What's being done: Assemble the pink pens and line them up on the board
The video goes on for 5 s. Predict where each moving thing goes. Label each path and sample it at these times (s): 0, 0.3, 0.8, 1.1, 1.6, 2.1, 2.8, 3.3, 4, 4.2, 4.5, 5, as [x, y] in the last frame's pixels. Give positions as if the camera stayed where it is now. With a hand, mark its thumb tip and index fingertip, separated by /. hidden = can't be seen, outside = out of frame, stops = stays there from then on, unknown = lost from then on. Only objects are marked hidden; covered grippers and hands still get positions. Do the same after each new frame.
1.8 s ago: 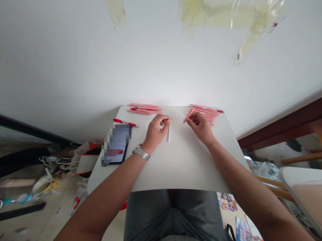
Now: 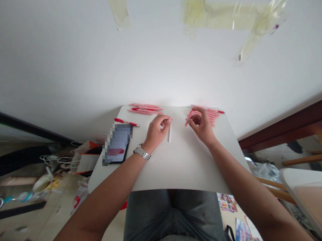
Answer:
left hand: [170, 120]/[172, 122] [170, 120]/[171, 122] [170, 121]/[171, 122] [170, 120]/[171, 122] [170, 121]/[172, 122] [169, 121]/[171, 123] [170, 121]/[172, 122] [170, 121]/[172, 122] [165, 119]/[167, 120] [166, 121]/[167, 122] [170, 124]/[166, 127] [170, 131]/[168, 134]
right hand: [188, 120]/[192, 112] [188, 120]/[190, 114] [188, 119]/[192, 114] [187, 120]/[190, 113] [185, 121]/[187, 120] [186, 119]/[191, 120] [183, 124]/[184, 122] [183, 124]/[184, 122] [185, 122]/[187, 121] stops

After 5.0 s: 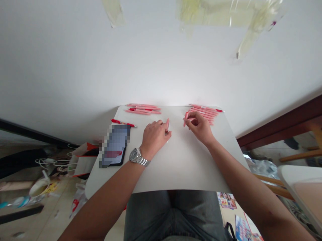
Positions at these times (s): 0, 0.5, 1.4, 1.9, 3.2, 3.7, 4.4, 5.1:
pink pen barrel with red clip: [186, 119] [186, 119] [183, 120] [181, 122] [179, 125] [178, 127] [181, 126] [185, 122]
white ink refill: [168, 132] [170, 132] [163, 118] [164, 116] [168, 119] [169, 118] [175, 112] [190, 109]
left hand: [168, 131]/[166, 134] [167, 132]/[167, 133] [165, 117]/[164, 118] [166, 117]/[165, 116] [173, 121]/[170, 121] [173, 121]/[172, 121] [171, 120]/[171, 117] [169, 118]/[169, 119]
right hand: [185, 119]/[186, 118] [185, 119]/[187, 119] [183, 123]/[183, 121] [182, 125]/[181, 124] [181, 127]/[178, 124] [180, 130]/[175, 125] [180, 127]/[179, 120] [184, 121]/[185, 119]

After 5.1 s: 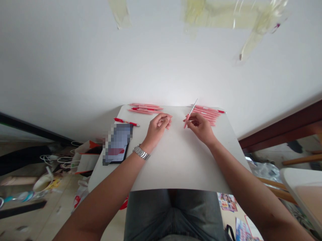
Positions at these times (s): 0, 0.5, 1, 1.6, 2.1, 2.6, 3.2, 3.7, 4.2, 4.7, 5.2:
white ink refill: [192, 109] [191, 106] [191, 110] [192, 110] [195, 112] [195, 113] [194, 113] [190, 116] [191, 115] stops
left hand: [171, 118]/[171, 118] [171, 118]/[171, 120] [171, 118]/[171, 120] [181, 129]/[179, 126] [180, 128]/[180, 127] [177, 126]/[178, 124] [178, 127]/[179, 125] [182, 129]/[183, 128] [183, 132]/[183, 131] stops
right hand: [186, 121]/[187, 119] [187, 120]/[189, 115] [185, 122]/[188, 121] [183, 123]/[186, 123] [194, 114]/[192, 118] [194, 114]/[193, 117] [192, 116]/[191, 119] [188, 120]/[187, 121] [188, 119]/[187, 121] stops

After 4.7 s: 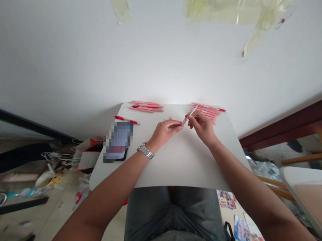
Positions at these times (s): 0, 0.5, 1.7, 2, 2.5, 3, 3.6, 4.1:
white ink refill: [192, 112] [192, 111] [198, 109] [196, 110] [193, 112] [189, 115] [189, 114] [192, 114]
left hand: [183, 128]/[184, 127] [184, 128]/[185, 129] [182, 124]/[181, 121] [179, 123]/[179, 120] [183, 127]/[184, 125] stops

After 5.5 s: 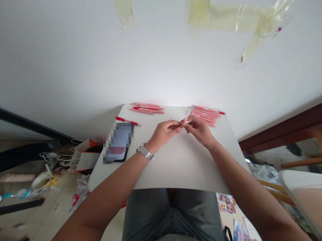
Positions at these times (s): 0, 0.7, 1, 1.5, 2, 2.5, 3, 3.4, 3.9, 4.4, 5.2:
white ink refill: [188, 116] [190, 113] [191, 113] [190, 113] [187, 115] [181, 118] [176, 120] [176, 120] [176, 121] [176, 122] [179, 120]
left hand: [183, 129]/[184, 127] [165, 122]/[167, 119] [165, 123]/[165, 120] [165, 123]/[165, 122] [164, 124]/[165, 122] [171, 119]/[167, 117] [170, 117]/[166, 115] [170, 118]/[167, 115] [172, 118]/[168, 116] [173, 120]/[171, 119] [168, 116]/[168, 116]

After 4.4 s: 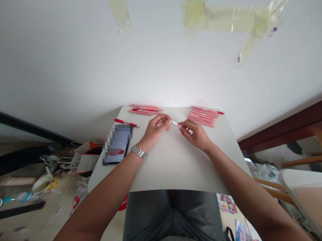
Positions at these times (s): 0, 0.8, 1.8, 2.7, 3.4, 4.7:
pink pen tip section: [168, 126] [168, 126] [169, 125] [166, 119] [163, 116] [172, 120]
left hand: [172, 122]/[170, 120] [167, 117]/[166, 117] [170, 125]/[172, 123] [168, 117]/[169, 116] [163, 114]/[161, 115] [174, 122]/[171, 121]

